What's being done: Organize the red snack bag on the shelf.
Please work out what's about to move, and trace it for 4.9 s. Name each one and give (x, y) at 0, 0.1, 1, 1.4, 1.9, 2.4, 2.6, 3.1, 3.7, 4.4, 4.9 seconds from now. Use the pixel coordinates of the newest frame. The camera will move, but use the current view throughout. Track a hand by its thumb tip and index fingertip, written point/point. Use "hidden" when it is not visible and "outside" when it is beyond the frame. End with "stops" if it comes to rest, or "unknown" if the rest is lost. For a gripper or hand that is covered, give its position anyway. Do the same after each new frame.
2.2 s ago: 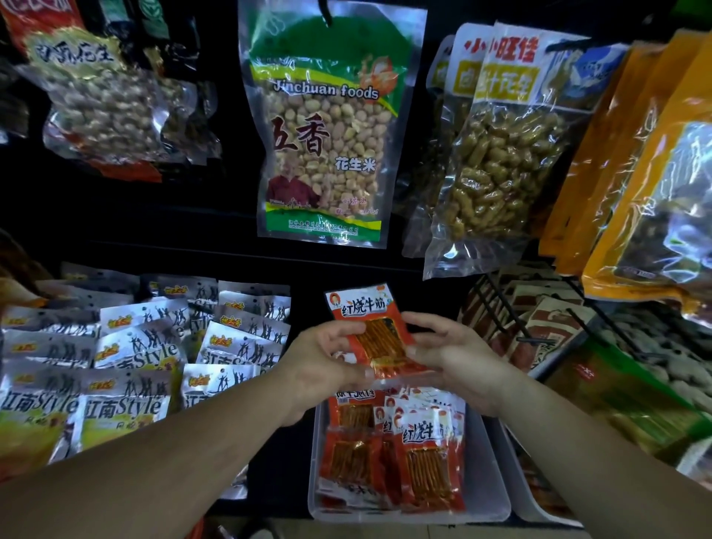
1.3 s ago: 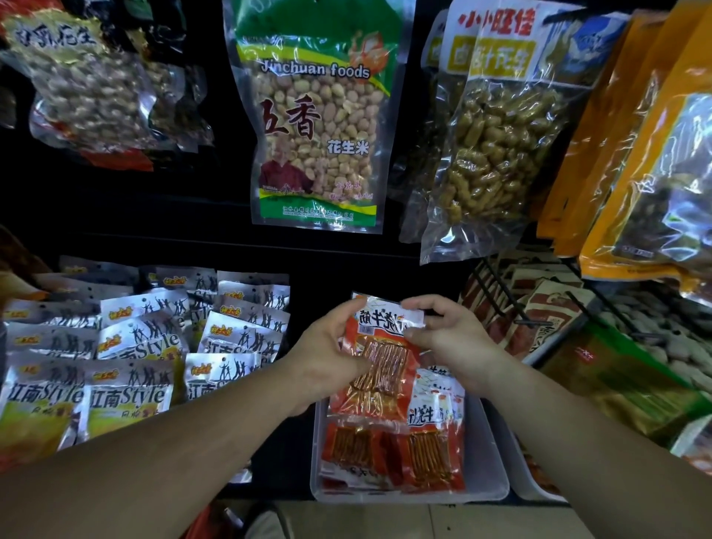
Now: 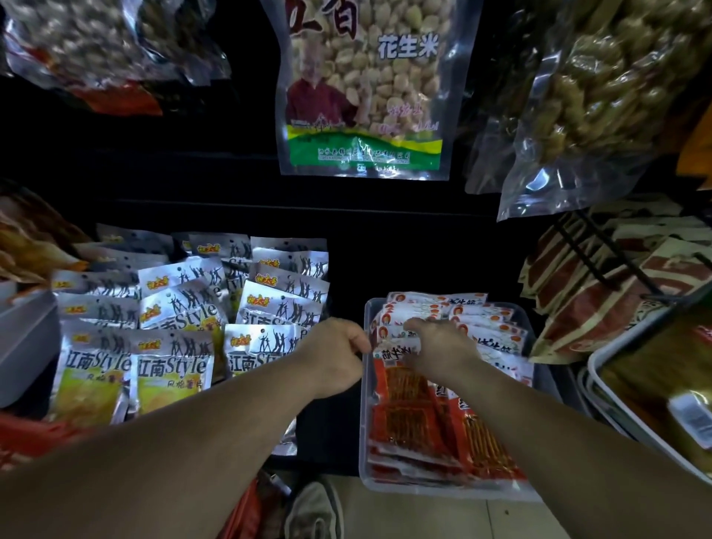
red snack packet: (403, 378) (403, 377) (424, 374) (433, 339) (439, 304) (428, 297) (435, 309) (447, 337) (443, 342) (419, 354) (403, 380)
left hand: (355, 365)/(373, 354) (354, 365)/(372, 352) (422, 350)/(410, 289) (429, 331)/(410, 271) (452, 348)/(431, 277) (429, 337)/(422, 275) (447, 350)/(457, 311) (406, 316)/(400, 289) (414, 332)/(395, 256) (406, 339)/(415, 290) (369, 368)/(376, 339)
right hand: (405, 355)/(404, 320) (409, 358)/(408, 340) (429, 328)/(419, 289) (449, 289)/(456, 269) (473, 347)/(459, 284) (469, 354)/(461, 270) (442, 299)/(435, 265) (448, 298)/(457, 239) (451, 311)/(454, 255) (444, 307)/(443, 291) (419, 358)/(413, 369)

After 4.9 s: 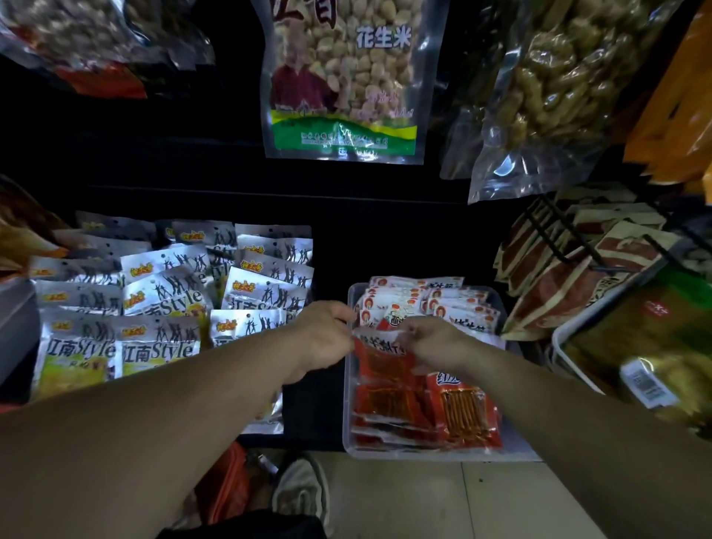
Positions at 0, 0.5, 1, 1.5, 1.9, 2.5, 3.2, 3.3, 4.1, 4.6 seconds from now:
red snack packet: (385, 358) (387, 401) stops
red snack packet: hidden (392, 338) (389, 350) (391, 349) (389, 323) (427, 300) (363, 301) (328, 305) outside hidden
left hand: (352, 346)/(359, 319) (347, 346)/(360, 325) (349, 355)/(370, 339) (353, 347)/(371, 332) (354, 339)/(369, 329) (447, 342)/(425, 293) (367, 253)/(359, 258) (328, 250)/(320, 260) (162, 430)/(169, 417) (359, 345)/(367, 329)
right hand: (399, 337)/(394, 346) (410, 354)/(398, 356) (408, 360)/(398, 362) (415, 331)/(414, 297) (414, 301)/(413, 304) (433, 268)/(426, 268) (383, 264)/(382, 284) (340, 240)/(332, 273) (169, 386)/(179, 385) (412, 309)/(406, 305)

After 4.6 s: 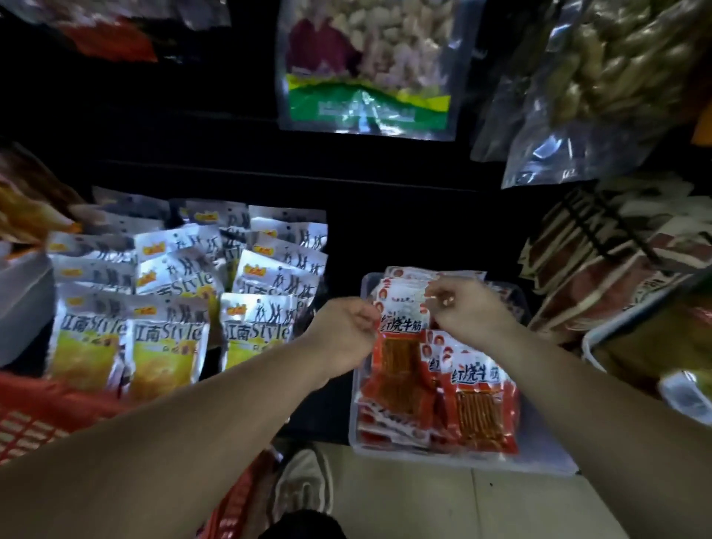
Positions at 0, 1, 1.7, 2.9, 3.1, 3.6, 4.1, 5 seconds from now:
red snack packet: (400, 342) (405, 297) (489, 329) (522, 276) (517, 258) (476, 254) (528, 330) (478, 274)
left hand: (372, 336)/(381, 320) (387, 304)/(380, 276) (455, 232)/(449, 247) (492, 315)/(498, 215) (496, 331)/(498, 206) (454, 275)/(463, 217) (476, 269)/(469, 244) (471, 320)/(473, 251)
right hand: (430, 301)/(424, 297) (411, 273)/(414, 279) (488, 270)/(515, 234) (536, 285)/(579, 186) (522, 331)/(539, 219) (502, 299)/(524, 203) (542, 267)/(577, 173) (492, 327)/(495, 253)

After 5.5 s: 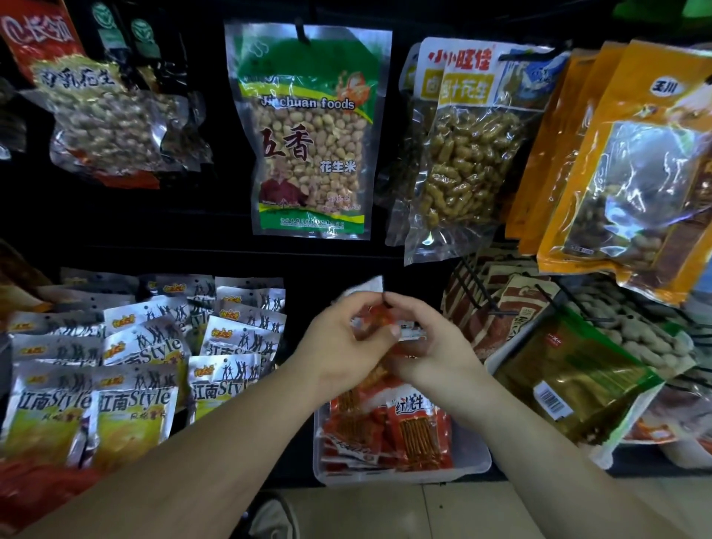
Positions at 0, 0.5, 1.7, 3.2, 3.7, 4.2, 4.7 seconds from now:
red snack packet: (376, 339) (355, 360) (343, 413) stops
red snack packet: hidden hidden (348, 385) (348, 358) (365, 341) (359, 310) (352, 318)
left hand: (397, 327)/(392, 296) (336, 348)/(360, 307) (320, 384)/(331, 351) (338, 334)/(334, 297) (358, 346)/(350, 298) (362, 350)/(353, 303) (359, 355)/(384, 339)
right hand: (382, 359)/(383, 293) (381, 312)/(380, 297) (340, 387)/(346, 414) (372, 337)/(362, 316) (376, 329)/(379, 293) (372, 338)/(370, 297) (362, 315)/(352, 293)

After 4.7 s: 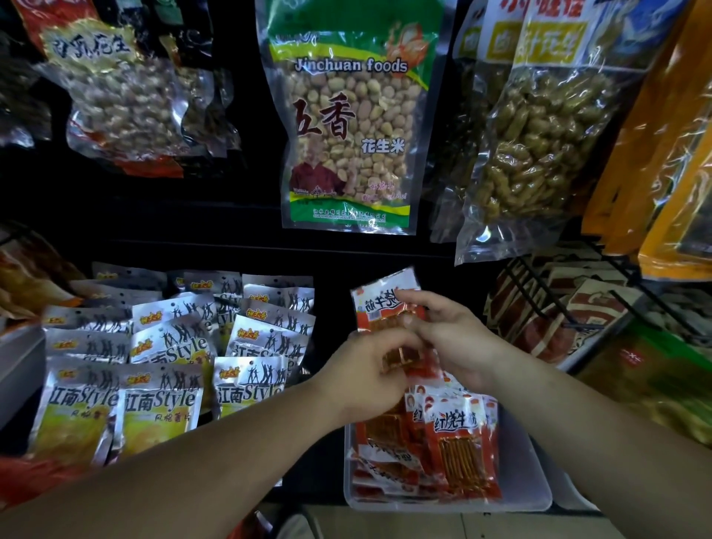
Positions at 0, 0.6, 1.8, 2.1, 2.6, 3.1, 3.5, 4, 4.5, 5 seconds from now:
red snack packet: (394, 326) (392, 355) (392, 348) (385, 419) (387, 436) stops
red snack packet: hidden hidden hidden hidden (384, 383) (384, 375) (384, 365) (404, 376) (407, 348) (380, 319)
left hand: (399, 368)/(429, 351) (387, 348)/(370, 296) (387, 364)/(384, 314) (373, 375)/(364, 329) (367, 371)/(372, 342) (352, 367)/(351, 333) (366, 357)/(369, 342) (382, 348)/(388, 318) (404, 374)/(398, 344) (383, 348)/(385, 311)
right hand: (402, 321)/(391, 296) (399, 333)/(397, 296) (397, 339)/(402, 331) (389, 383)/(385, 374) (389, 358)/(386, 329) (396, 342)/(388, 347) (384, 334)/(393, 325) (413, 338)/(406, 306) (413, 322)/(412, 300) (398, 348)/(390, 301)

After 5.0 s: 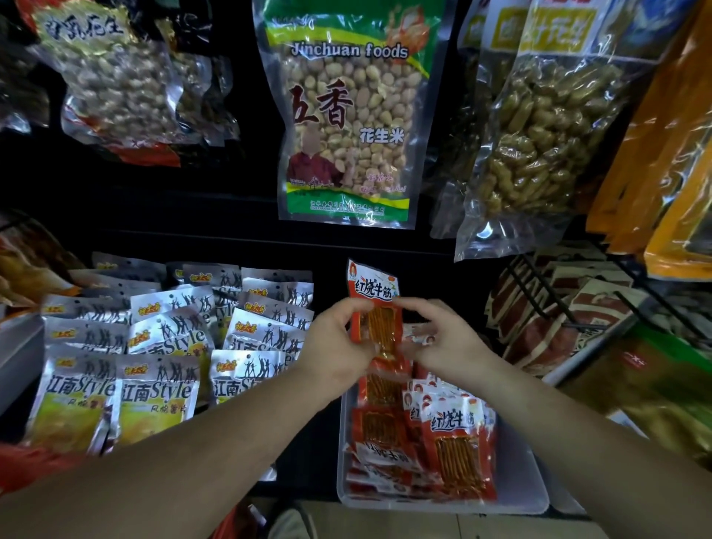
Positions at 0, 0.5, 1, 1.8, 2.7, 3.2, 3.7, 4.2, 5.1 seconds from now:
red snack packet: (377, 315) (401, 339) (402, 325) (373, 342) (377, 367) (379, 418) stops
red snack packet: hidden hidden hidden hidden hidden (383, 372) (379, 368) (384, 350) (389, 338)
left hand: (379, 344)/(382, 307) (379, 339)/(376, 322) (397, 367)/(386, 298) (391, 335)/(384, 303) (369, 365)/(364, 324) (356, 376)/(363, 346) (354, 361)/(353, 337) (362, 347)/(357, 333) (373, 346)/(364, 299)
right hand: (395, 344)/(388, 297) (413, 316)/(405, 271) (410, 308)/(421, 266) (391, 365)/(375, 282) (389, 355)/(378, 358) (389, 354)/(384, 337) (392, 336)/(387, 335) (386, 318)/(380, 318) (394, 334)/(391, 293)

